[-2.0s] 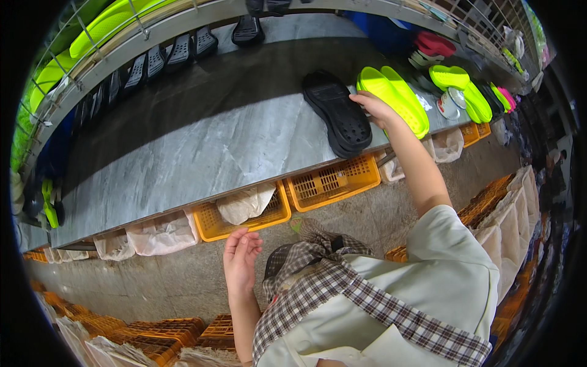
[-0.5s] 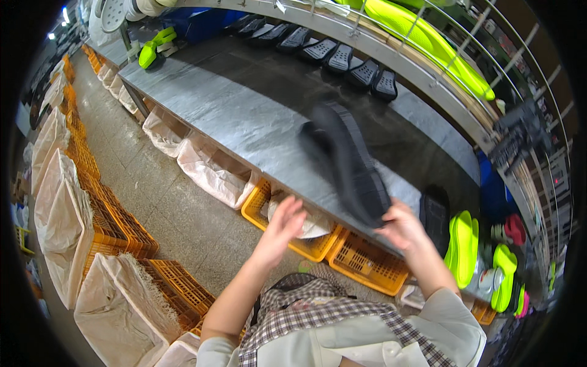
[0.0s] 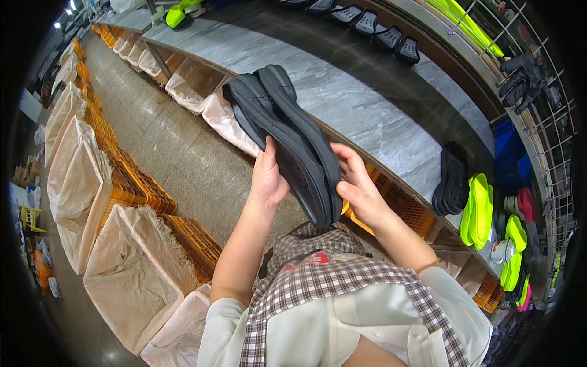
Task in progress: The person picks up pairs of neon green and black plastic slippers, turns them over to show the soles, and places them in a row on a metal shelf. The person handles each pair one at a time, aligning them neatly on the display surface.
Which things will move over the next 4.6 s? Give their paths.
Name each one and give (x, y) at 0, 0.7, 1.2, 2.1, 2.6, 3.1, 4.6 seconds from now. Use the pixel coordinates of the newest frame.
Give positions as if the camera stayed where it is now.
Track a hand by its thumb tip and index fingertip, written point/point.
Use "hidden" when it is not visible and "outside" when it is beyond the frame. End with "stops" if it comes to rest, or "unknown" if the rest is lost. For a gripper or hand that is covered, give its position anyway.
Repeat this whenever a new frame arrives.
stack of black slipper soles: (289, 142) (288, 171) (284, 166) (299, 158) (304, 163) (315, 185) (302, 170)
left hand: (266, 136)/(289, 127) (263, 155)/(299, 151) (275, 154)/(292, 143) (289, 174)/(291, 156) (290, 177)/(292, 158) (290, 176)/(311, 172) (288, 168)/(303, 163)
right hand: (335, 189)/(328, 147) (321, 169)/(308, 149) (330, 179)/(314, 163) (310, 210)/(314, 162) (316, 217)/(319, 166) (332, 187)/(324, 171) (344, 194)/(322, 174)

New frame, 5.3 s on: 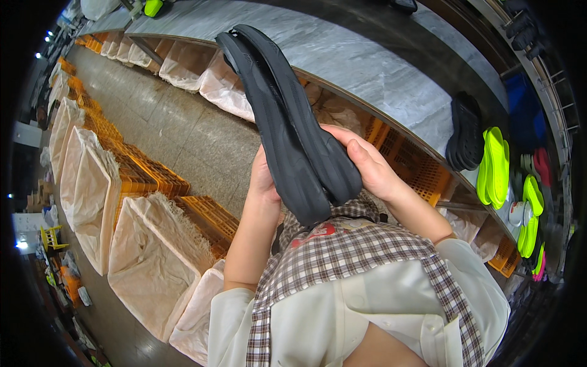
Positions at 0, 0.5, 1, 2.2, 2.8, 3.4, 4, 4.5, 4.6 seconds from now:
stack of black slipper soles: (289, 128) (288, 126) (337, 109) (409, 106) (447, 109) (439, 103) hidden hidden hidden
left hand: (280, 128)/(297, 120) (282, 127)/(302, 113) (319, 123)/(303, 99) (296, 118)/(312, 114) (274, 134)/(284, 128) (237, 154)/(241, 149) (237, 115)/(238, 114) (249, 108)/(251, 108) (251, 106)/(253, 105)
right hand: (348, 142)/(318, 129) (354, 145)/(320, 133) (343, 141)/(358, 98) (416, 113)/(397, 108) (449, 106)/(446, 108) (431, 111)/(431, 100) (411, 19)/(414, 23) (419, 6)/(418, 9) (416, 6)/(413, 8)

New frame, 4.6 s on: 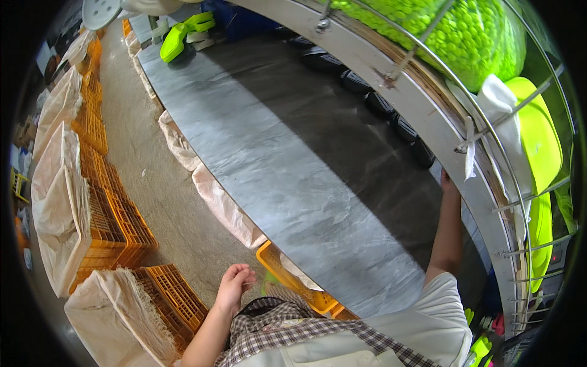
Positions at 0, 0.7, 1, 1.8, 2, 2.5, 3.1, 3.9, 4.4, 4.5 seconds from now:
pair of black slipper soles: hidden (436, 150) (377, 166) (124, 238) (131, 244) (149, 242) (165, 242) (160, 246) (185, 239) (192, 242)
black slipper sole: hidden (431, 149) (360, 174) (123, 240) (128, 244) (141, 243) (152, 260) (145, 249) stops
black slipper sole: hidden (428, 154) (350, 182) (112, 241) (116, 246) (130, 245) (142, 273) (135, 249) hidden hidden
left hand: (246, 269)/(248, 267) (226, 265)/(228, 263) (220, 243)/(223, 226) (118, 225)/(134, 213) (125, 231)/(146, 227) (138, 236)/(161, 228) (136, 233)/(151, 220) (133, 251)/(142, 218) (114, 242)/(149, 226) (118, 240)/(151, 231)
right hand: (451, 157)/(447, 158) (441, 159)/(437, 158) (395, 223)/(387, 212) (147, 307)/(136, 250) (152, 300)/(146, 251) (154, 281)/(167, 234) (176, 274)/(166, 236) (169, 294)/(176, 258) (203, 268)/(185, 235) (223, 265)/(185, 245)

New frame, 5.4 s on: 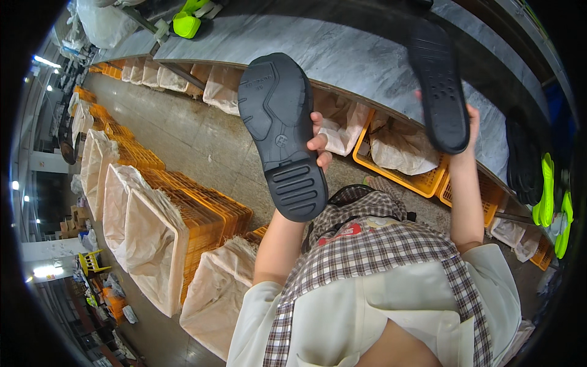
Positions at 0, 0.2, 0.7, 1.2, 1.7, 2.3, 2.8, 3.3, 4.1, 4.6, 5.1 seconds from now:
pair of black slipper soles: (438, 84) (464, 98) (466, 105) stops
black slipper sole: (281, 136) (290, 129) (300, 126) (342, 98) (321, 106) (515, 97) (487, 124) (486, 117) stops
black slipper sole: hidden hidden hidden (270, 150) (286, 143) (512, 103) (487, 131) (487, 124) stops
black slipper sole: outside outside outside outside outside outside outside outside outside outside (252, 116)
black slipper sole: outside outside outside outside outside outside outside outside outside outside (253, 122)
black slipper sole: outside outside outside outside outside outside outside outside outside outside (319, 26)
black slipper sole: outside outside outside outside outside outside outside outside outside outside (312, 35)
left hand: (267, 133)/(310, 109) (275, 124)/(324, 105) (263, 130)/(317, 100) (248, 147)/(278, 120) (263, 137)/(297, 109) (349, 132)/(337, 107) (346, 146)/(340, 129) (347, 143)/(337, 132) (353, 160)/(346, 157) (331, 174)/(326, 171) (247, 145)/(245, 133)
right hand: (465, 104)/(435, 88) (481, 108)/(470, 103) (438, 117)/(445, 90) (393, 122)/(349, 94) (348, 174)/(345, 108) (507, 118)/(511, 103) (490, 138)/(496, 134) (442, 24)/(446, 20) outside outside (309, 144)/(305, 102)

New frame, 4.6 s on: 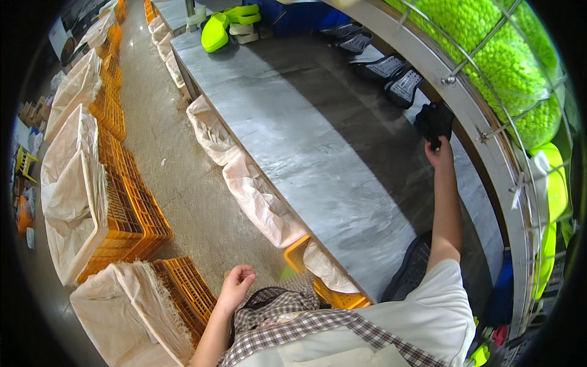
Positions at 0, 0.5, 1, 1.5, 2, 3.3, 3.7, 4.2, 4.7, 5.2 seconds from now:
black slipper sole: (437, 122) (180, 211) (131, 197) (133, 139) (137, 110) (128, 134) (141, 105) (148, 119) (329, 168) (327, 185)
black slipper sole: (432, 124) (189, 210) (136, 201) (134, 151) (137, 127) (125, 142) (144, 109) (149, 122) (322, 171) (329, 193)
black slipper sole: (428, 120) (297, 148) (105, 210) (108, 152) (103, 131) (103, 140) (109, 139) (111, 135) (116, 124) (117, 126)
black slipper sole: (424, 123) (296, 152) (108, 211) (107, 162) (104, 142) hidden hidden hidden hidden hidden
left hand: (253, 275)/(250, 268) (184, 226)/(191, 205) (142, 194)/(161, 188) (141, 147)/(158, 140) (134, 149)/(143, 133) (126, 132)/(142, 126) (118, 135)/(134, 126) (119, 126)/(136, 119) (127, 119)/(145, 111) (132, 119)/(153, 117)
right hand: (438, 135)/(434, 136) (240, 266)/(259, 220) (156, 224)/(160, 192) (157, 172)/(157, 141) (136, 164)/(153, 116) (122, 168)/(131, 131) (150, 117)/(157, 109) (152, 136)/(166, 117) (343, 196)/(330, 173) (355, 205)/(362, 203)

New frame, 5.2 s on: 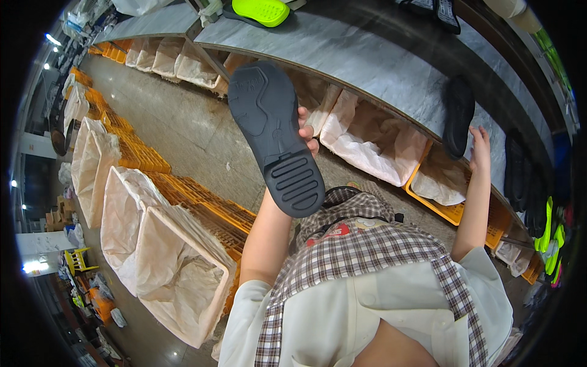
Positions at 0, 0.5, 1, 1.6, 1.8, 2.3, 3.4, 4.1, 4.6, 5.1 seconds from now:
black slipper sole: (458, 115) (458, 115) (458, 115) (458, 115) (458, 115) (458, 115) (458, 115) (453, 114) (511, 131) (511, 134)
black slipper sole: (274, 138) (284, 142) (322, 114) (353, 129) (374, 131) (408, 128) (485, 146) (491, 136) stops
black slipper sole: hidden (273, 151) (251, 162) (338, 132) (357, 130) (371, 115) (398, 126) (390, 124) (380, 124) (381, 124)
left hand: (265, 123)/(300, 109) (282, 130)/(290, 120) (244, 145)/(255, 121) (348, 140)/(308, 105) (361, 138)/(331, 101) (371, 136)/(358, 106) (385, 128)/(379, 108) (381, 126)/(371, 108) (369, 126)/(362, 107) (370, 124)/(363, 107)
right hand: (474, 125)/(474, 122) (323, 177)/(316, 120) (376, 144)/(343, 107) (351, 171)/(373, 123) (375, 164)/(387, 122) (412, 158)/(409, 127) (486, 156)/(489, 149) (442, 163)/(448, 145) (492, 163)/(502, 157) (493, 168)/(503, 162)

